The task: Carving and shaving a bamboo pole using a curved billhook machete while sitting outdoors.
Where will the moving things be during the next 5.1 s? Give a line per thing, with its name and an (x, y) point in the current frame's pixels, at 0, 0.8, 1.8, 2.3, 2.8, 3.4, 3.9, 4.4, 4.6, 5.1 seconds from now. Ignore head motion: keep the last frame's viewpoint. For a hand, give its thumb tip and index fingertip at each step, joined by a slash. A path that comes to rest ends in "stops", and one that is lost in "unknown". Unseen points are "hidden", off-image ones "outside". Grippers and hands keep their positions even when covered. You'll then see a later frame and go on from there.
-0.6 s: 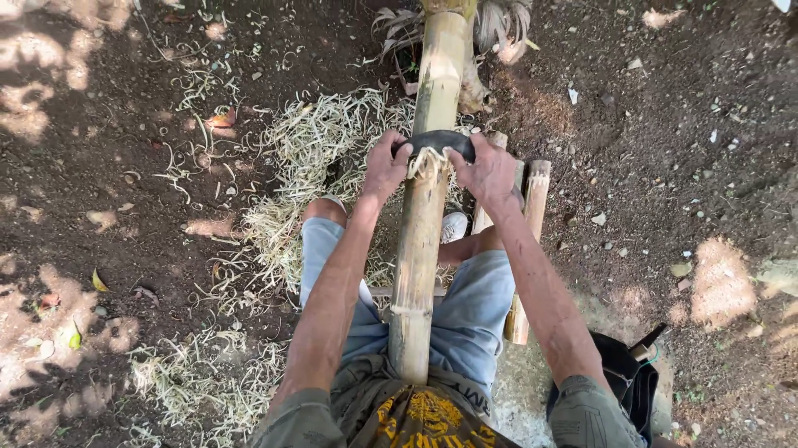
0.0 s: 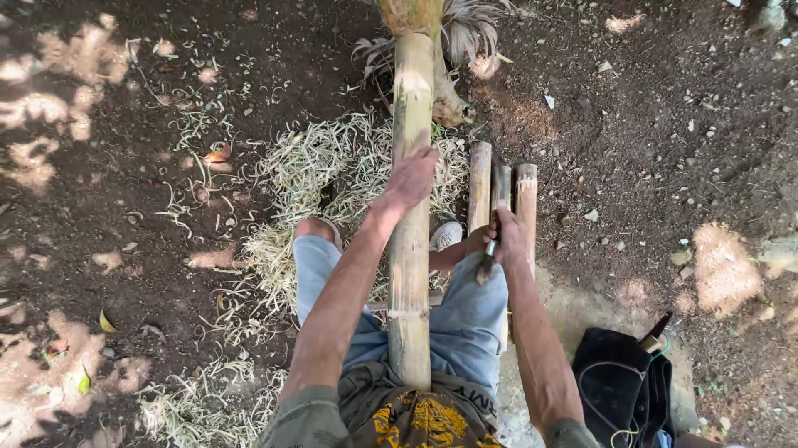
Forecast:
curved billhook machete: (495, 229) (497, 226) (467, 100) (446, 22) (450, 33) (447, 71) (446, 35) (443, 82) (445, 101) (443, 22)
long thick bamboo pole: (411, 212) (413, 206) (409, 188) stops
left hand: (423, 168)/(436, 164) (395, 249)/(415, 252) (396, 153)/(378, 137) (406, 21)/(400, 15) (409, 31)/(404, 21) (400, 76)/(396, 67) (404, 34)/(397, 24) (400, 78)/(392, 69) (404, 95)/(397, 96) (400, 24)/(394, 18)
right hand: (501, 203)/(494, 214) (514, 198)/(502, 210) (468, 113)/(480, 132) (433, 32)/(457, 37) (436, 40)/(459, 48) (432, 75)/(455, 82) (431, 40)/(455, 51) (428, 88)/(456, 94) (433, 101)/(457, 109) (429, 29)/(456, 29)

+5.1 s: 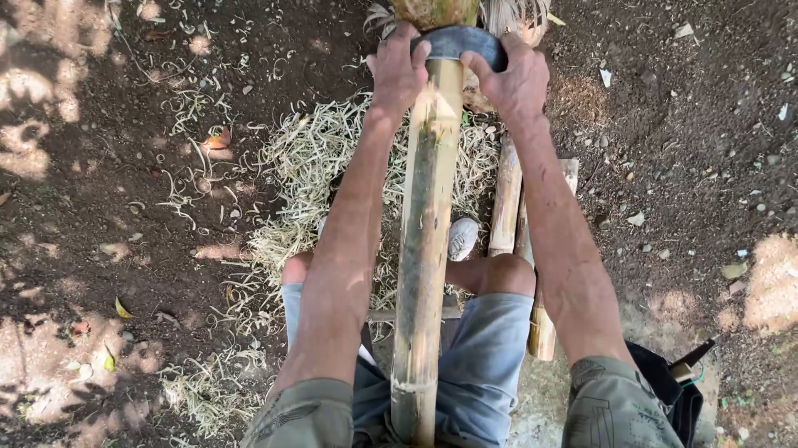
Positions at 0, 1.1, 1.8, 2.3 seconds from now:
curved billhook machete: (479, 45) (470, 99) (466, 157) (475, 122)
left hand: (427, 44)/(420, 36) (415, 92)/(410, 84) (419, 151)/(417, 158) (424, 119)/(416, 118)
right hand: (461, 56)/(494, 55) (457, 111)/(485, 118) (451, 169)/(481, 173) (459, 131)/(490, 139)

